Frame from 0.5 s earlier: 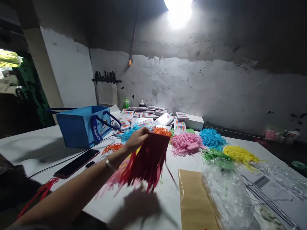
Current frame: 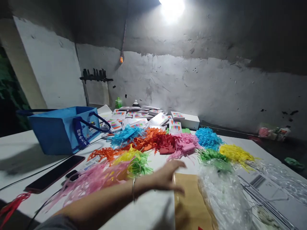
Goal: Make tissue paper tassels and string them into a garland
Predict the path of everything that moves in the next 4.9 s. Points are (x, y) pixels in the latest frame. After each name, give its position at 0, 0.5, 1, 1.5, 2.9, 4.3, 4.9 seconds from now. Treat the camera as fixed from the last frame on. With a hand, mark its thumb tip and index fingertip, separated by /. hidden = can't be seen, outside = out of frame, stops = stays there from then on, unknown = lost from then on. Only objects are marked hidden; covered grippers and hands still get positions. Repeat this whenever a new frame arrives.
left hand: (186, 187)/(186, 170) outside outside outside outside outside (153, 222)/(152, 228)

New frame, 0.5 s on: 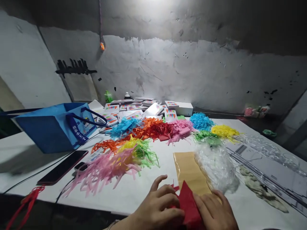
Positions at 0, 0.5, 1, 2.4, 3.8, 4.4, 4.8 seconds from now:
red fringed tissue sheet: (188, 206) (180, 219) (196, 217) (168, 198) (167, 195) (170, 194) (170, 193)
left hand: (178, 216)/(182, 210) (178, 187)/(174, 200) (187, 206)/(209, 229) (160, 209)/(164, 213) (163, 193)/(165, 195) (160, 189)/(159, 193) (163, 192)/(165, 190)

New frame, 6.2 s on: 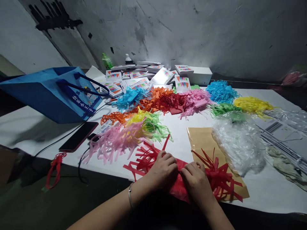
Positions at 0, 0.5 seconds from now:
right hand: (185, 170)/(182, 176) (192, 168)/(190, 172)

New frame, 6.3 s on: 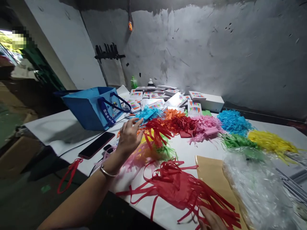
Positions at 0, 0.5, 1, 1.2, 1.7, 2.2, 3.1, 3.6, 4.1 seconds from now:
red fringed tissue sheet: (156, 130) (151, 136) stops
red fringed tissue sheet: (177, 187) (179, 191) (183, 201) (183, 206) (184, 194) (184, 200) (177, 199) (176, 204) (182, 206)
left hand: (144, 129)/(145, 123) (162, 176)/(162, 168) (175, 211)/(181, 213) (175, 214)/(179, 217) (173, 186)/(172, 190) (174, 197)/(180, 188) (172, 195)/(173, 198) (173, 201)/(172, 205) (171, 196)/(170, 198)

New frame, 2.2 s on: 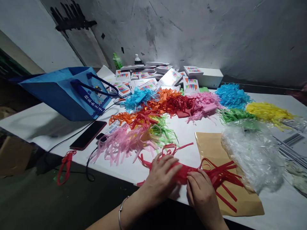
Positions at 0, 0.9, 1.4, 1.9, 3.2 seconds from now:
red fringed tissue sheet: (184, 174) (178, 174) (177, 178) (183, 178) (182, 176)
left hand: (175, 172)/(180, 164) (173, 171)/(174, 172) (174, 175)/(174, 179) (172, 171)/(171, 173) (178, 174)/(178, 176)
right hand: (189, 181)/(184, 178) (185, 177)/(182, 179) (184, 180)/(179, 180) (197, 180)/(195, 183) (190, 178)/(184, 179)

